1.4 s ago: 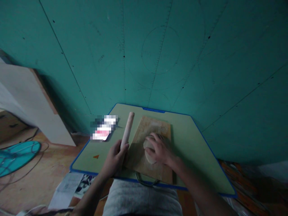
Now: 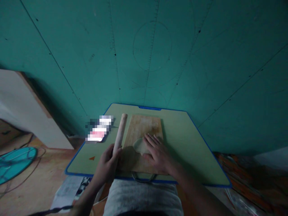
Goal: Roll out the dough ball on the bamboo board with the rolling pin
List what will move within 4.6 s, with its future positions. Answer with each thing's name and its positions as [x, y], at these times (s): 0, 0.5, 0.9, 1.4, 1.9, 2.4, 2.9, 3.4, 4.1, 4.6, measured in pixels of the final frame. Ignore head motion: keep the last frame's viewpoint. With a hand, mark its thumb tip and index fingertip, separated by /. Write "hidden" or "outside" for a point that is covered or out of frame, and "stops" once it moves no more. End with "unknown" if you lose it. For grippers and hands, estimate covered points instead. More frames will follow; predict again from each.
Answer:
wooden rolling pin: [118, 142] [146, 151] [147, 143] [146, 136] [146, 147] [146, 148] [144, 137] [147, 148] [139, 142] [147, 151]
left hand: [124, 148]/[121, 152] [139, 152]/[141, 148] [145, 140]/[143, 134] [145, 125]/[139, 124] [143, 147]/[139, 141] [145, 151]/[140, 138] [149, 135]/[139, 126] [151, 175]/[149, 152] [118, 156]/[118, 145] [121, 158]/[122, 146]
right hand: [142, 154]/[142, 139] [164, 142]/[161, 137] [156, 135]/[155, 129] [156, 123]/[156, 121] [157, 144]/[156, 137] [155, 148]/[156, 137] [153, 126]/[154, 122] [155, 137]/[154, 131] [129, 132]/[127, 125] [141, 150]/[139, 138]

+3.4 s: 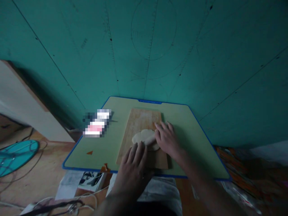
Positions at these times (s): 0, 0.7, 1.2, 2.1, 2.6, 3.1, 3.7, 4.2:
wooden rolling pin: [147, 142] [138, 136] [146, 146] [141, 140] [140, 136] [141, 138] [147, 148] [151, 136]
left hand: [150, 169]/[148, 147] [116, 151]/[117, 140] [120, 153]/[121, 141] [118, 152]/[119, 140] [118, 153]/[118, 141] [117, 152]/[117, 140] [118, 153]/[119, 142] [139, 150]/[138, 138]
right hand: [155, 131]/[153, 125] [128, 126]/[126, 119] [140, 145]/[138, 133] [134, 137]/[133, 127] [130, 132]/[130, 122] [135, 139]/[135, 129] [152, 151]/[150, 145] [148, 138]/[148, 129]

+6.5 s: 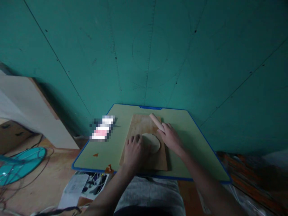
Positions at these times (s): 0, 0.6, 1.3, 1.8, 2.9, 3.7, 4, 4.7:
wooden rolling pin: [165, 132] [178, 140] [179, 143] stops
piece of pale dough: [149, 143] [148, 144] [148, 146] [154, 145] [150, 154] [145, 141] [146, 148] [149, 152]
left hand: [148, 145]/[143, 139] [155, 144]/[148, 135] [152, 153]/[143, 138] [155, 150]/[152, 141] [151, 149]/[148, 153] [143, 140]/[143, 140] [145, 143]/[146, 147] [143, 141]/[143, 148]
right hand: [158, 131]/[158, 129] [169, 133]/[168, 128] [151, 137]/[150, 139] [159, 133]/[157, 135] [153, 137]/[154, 147] [148, 144]/[149, 131] [143, 147]/[145, 141] [148, 151]/[148, 145]

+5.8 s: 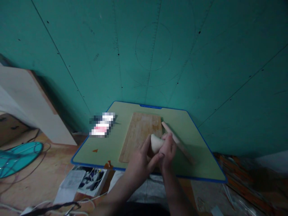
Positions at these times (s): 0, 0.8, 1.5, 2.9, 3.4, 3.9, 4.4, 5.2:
piece of pale dough: [157, 145] [146, 148] [143, 148] [153, 161] [149, 159] [151, 157] [150, 158] [152, 159]
left hand: [159, 152]/[153, 137] [147, 146]/[146, 140] [141, 143]/[142, 144] [145, 156]/[150, 150] [145, 147]/[144, 148] [143, 151]/[147, 148] [140, 145]/[150, 147] [145, 149]/[148, 147]
right hand: [170, 133]/[162, 143] [153, 142]/[149, 139] [143, 164]/[147, 142] [146, 173]/[152, 146] [149, 177]/[152, 155] [154, 168]/[155, 163] [150, 163]/[151, 155] [149, 164]/[150, 151]

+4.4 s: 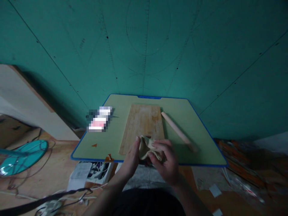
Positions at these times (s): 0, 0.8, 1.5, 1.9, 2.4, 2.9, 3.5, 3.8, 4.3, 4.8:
piece of pale dough: [150, 149] [152, 150] [150, 148] [152, 150] [153, 152] [150, 150] [148, 147] [148, 144] [148, 146] [149, 141]
left hand: [139, 137]/[150, 139] [145, 141]/[148, 139] [141, 154]/[143, 143] [146, 163]/[152, 154] [146, 154]/[150, 152] [142, 148]/[144, 146] [141, 143]/[146, 141] [142, 138]/[143, 144] [146, 138]/[146, 145] [152, 143]/[152, 137]
right hand: [151, 154]/[151, 146] [149, 155]/[150, 143] [157, 150]/[157, 144] [157, 157]/[157, 147] [155, 162]/[158, 143] [156, 152]/[154, 150] [153, 146]/[151, 144] [152, 142]/[151, 143] [150, 139]/[151, 143] [152, 134]/[151, 139]

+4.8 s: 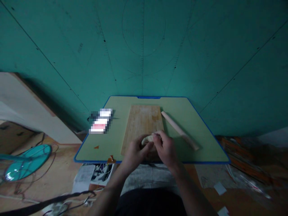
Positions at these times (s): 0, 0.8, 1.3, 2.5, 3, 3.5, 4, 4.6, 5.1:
piece of pale dough: [149, 141] [151, 142] [154, 139] [147, 135] [158, 146] [151, 146] [145, 144] [143, 149] [143, 149]
left hand: [152, 142]/[153, 136] [147, 142]/[149, 135] [148, 138]/[150, 134] [144, 139]/[146, 124] [160, 155]/[159, 136] [155, 150]/[157, 146] [135, 122]/[134, 136] [143, 124]/[140, 134] [142, 127]/[146, 135]
right hand: [152, 134]/[152, 139] [153, 137]/[153, 137] [150, 136]/[149, 131] [152, 138]/[147, 128] [172, 127]/[164, 140] [155, 133]/[148, 138] [148, 146]/[146, 139] [134, 163]/[132, 162] [137, 188]/[147, 187]

